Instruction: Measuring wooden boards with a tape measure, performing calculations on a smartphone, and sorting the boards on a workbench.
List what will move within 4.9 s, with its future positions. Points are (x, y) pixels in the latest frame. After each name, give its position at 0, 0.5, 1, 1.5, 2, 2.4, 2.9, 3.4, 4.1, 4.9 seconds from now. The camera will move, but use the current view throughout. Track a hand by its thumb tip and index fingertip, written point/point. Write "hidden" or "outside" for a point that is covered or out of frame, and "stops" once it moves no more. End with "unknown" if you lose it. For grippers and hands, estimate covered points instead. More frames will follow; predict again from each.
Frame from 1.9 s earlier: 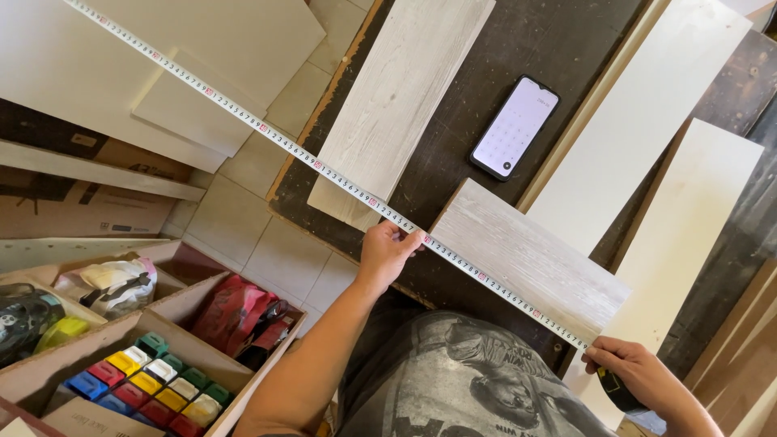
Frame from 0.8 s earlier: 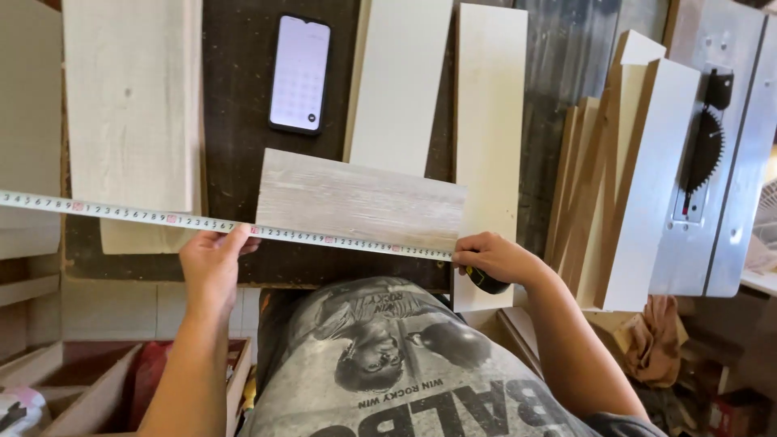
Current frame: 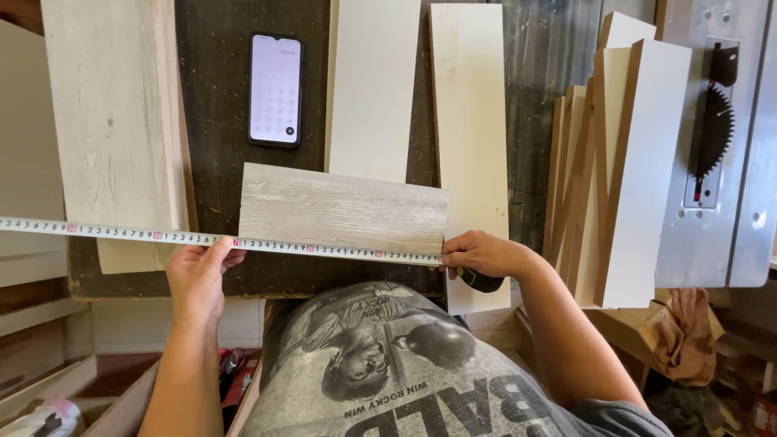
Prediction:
left hand: (230, 238)/(222, 241) (238, 239)/(237, 249) (235, 241)/(236, 248) (236, 240)/(237, 247) (244, 240)/(246, 241) (230, 242)/(224, 240) stops

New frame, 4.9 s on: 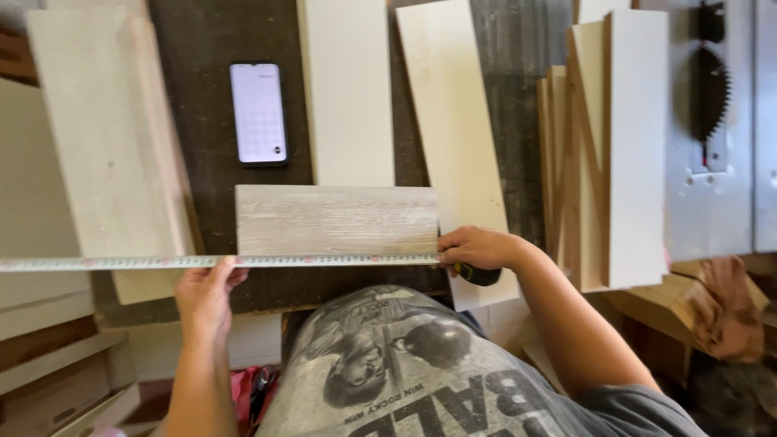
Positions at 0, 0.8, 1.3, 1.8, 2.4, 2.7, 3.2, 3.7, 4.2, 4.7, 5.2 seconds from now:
black and yellow tape measure: (478, 273) (478, 273) (477, 272) (478, 273) (479, 274) (482, 293) (446, 306) (451, 303) (486, 229) (475, 224) (472, 223)
left hand: (233, 259)/(226, 260) (231, 258)/(224, 260) (229, 259)/(221, 262) (229, 259)/(222, 261) (230, 258)/(223, 260) (229, 269)/(224, 266) (383, 284)/(386, 273) (366, 302)/(364, 285) (348, 289)/(332, 246) (325, 249)/(251, 203) (322, 237)/(290, 202)
right hand: (440, 259)/(442, 269) (439, 260)/(442, 270) (441, 260)/(442, 270) (440, 260)/(442, 270) (439, 260)/(441, 272) (442, 276)/(445, 289) (414, 280)/(402, 284) (419, 277)/(428, 297) (487, 199)/(479, 213) (487, 199)/(483, 211) (483, 199)/(480, 206)

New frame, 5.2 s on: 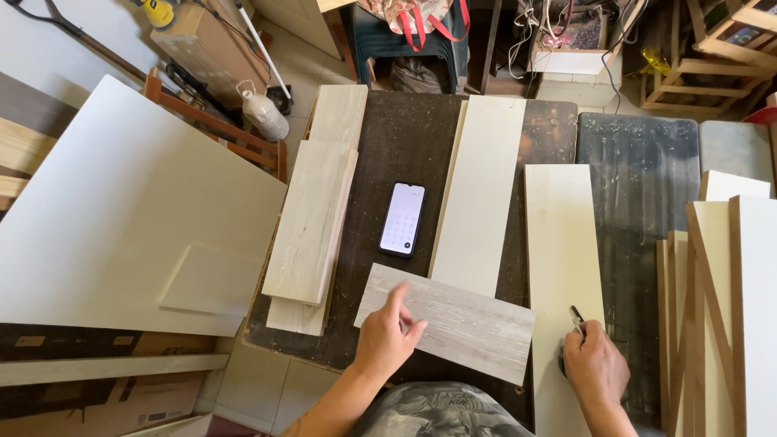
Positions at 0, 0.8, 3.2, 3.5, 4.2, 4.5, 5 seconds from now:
black and yellow tape measure: (568, 357) (541, 387) hidden hidden (237, 370) (193, 338) (242, 355)
left hand: (425, 322)/(409, 286) (447, 390)/(451, 363) outside outside (137, 317)/(140, 293) (190, 257)/(192, 251) (265, 210)/(271, 205)
right hand: (583, 335)/(579, 342) (542, 350)/(521, 345) unknown

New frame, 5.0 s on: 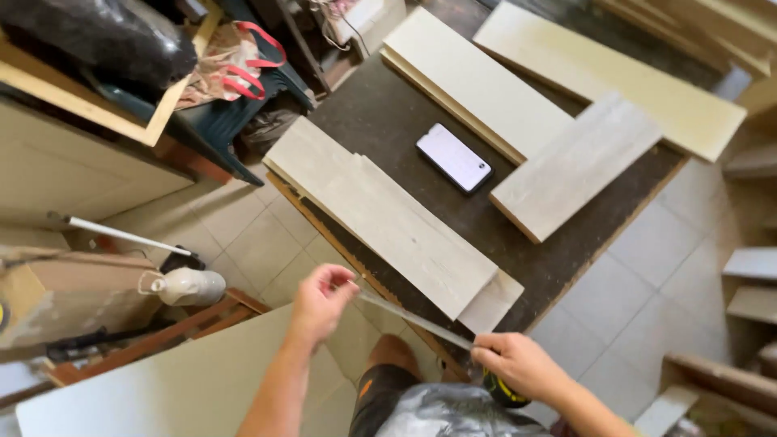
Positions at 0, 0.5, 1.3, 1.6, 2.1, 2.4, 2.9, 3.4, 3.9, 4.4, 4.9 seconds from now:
black and yellow tape measure: (504, 388) (480, 368) (463, 347) (465, 346) (467, 343) (473, 357) stops
pink mechanical pencil: hidden hidden hidden hidden hidden (380, 255) (426, 283) (431, 286) stops
left hand: (356, 287)/(354, 278) (307, 203)/(304, 194) (324, 195)/(322, 193) (326, 200)/(324, 193) (303, 168)/(322, 180) (377, 232)/(388, 258) (439, 295)/(443, 293) stops
right hand: (475, 351)/(488, 365) (464, 326)/(465, 340) (463, 316)/(465, 336) (461, 319)/(456, 332) stops

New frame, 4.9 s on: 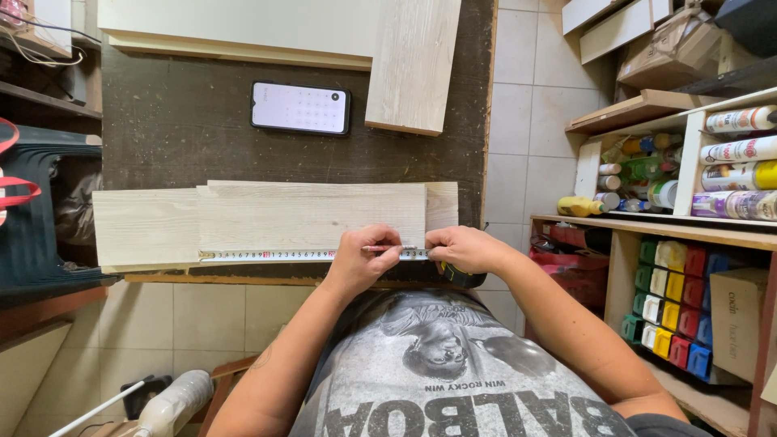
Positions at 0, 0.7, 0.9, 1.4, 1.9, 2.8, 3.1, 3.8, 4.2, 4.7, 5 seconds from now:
black and yellow tape measure: (460, 273) (461, 273) (461, 273) (461, 273) (460, 275) (460, 242) stops
pink mechanical pencil: (387, 248) (388, 247) (388, 246) (387, 247) (378, 245) (319, 236) (356, 201) stops
left hand: (402, 249)/(401, 246) (404, 248)/(402, 244) (402, 248)/(401, 244) (403, 249)/(402, 243) (395, 243)/(394, 243) (348, 231)/(353, 225) (376, 209)/(379, 203) (377, 208)/(378, 204) stops
right hand: (430, 254)/(432, 263) (430, 253)/(433, 263) (429, 253)/(433, 263) (430, 254)/(433, 263) (430, 254)/(433, 264) (430, 222)/(434, 235) stops

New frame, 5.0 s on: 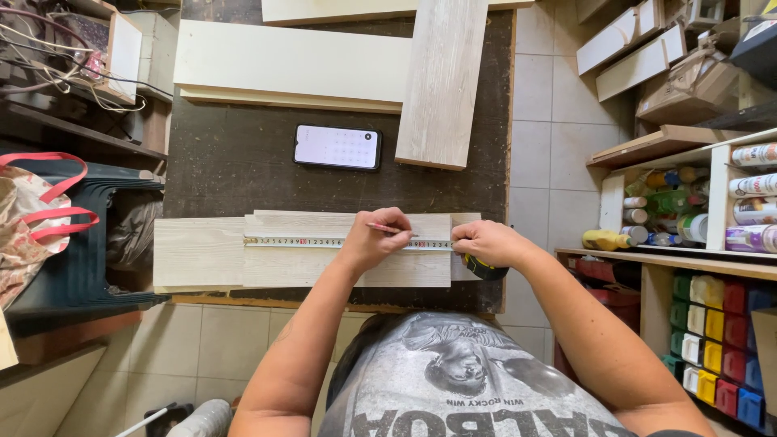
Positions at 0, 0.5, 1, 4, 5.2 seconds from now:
black and yellow tape measure: (484, 267) (487, 290) (468, 321) hidden (417, 197)
black smartphone: (338, 147) (338, 147) (338, 147) (714, 340) hidden
pink mechanical pencil: (390, 229) (338, 260) (412, 292) hidden hidden
left hand: (411, 237)/(411, 233) (361, 265)/(359, 259) (418, 311)/(415, 305) (503, 268)/(522, 261) (749, 428)/(763, 403)
right hand: (457, 247)/(459, 259) (457, 268)/(456, 279) (431, 306)/(430, 308) (746, 364)/(710, 324) unknown

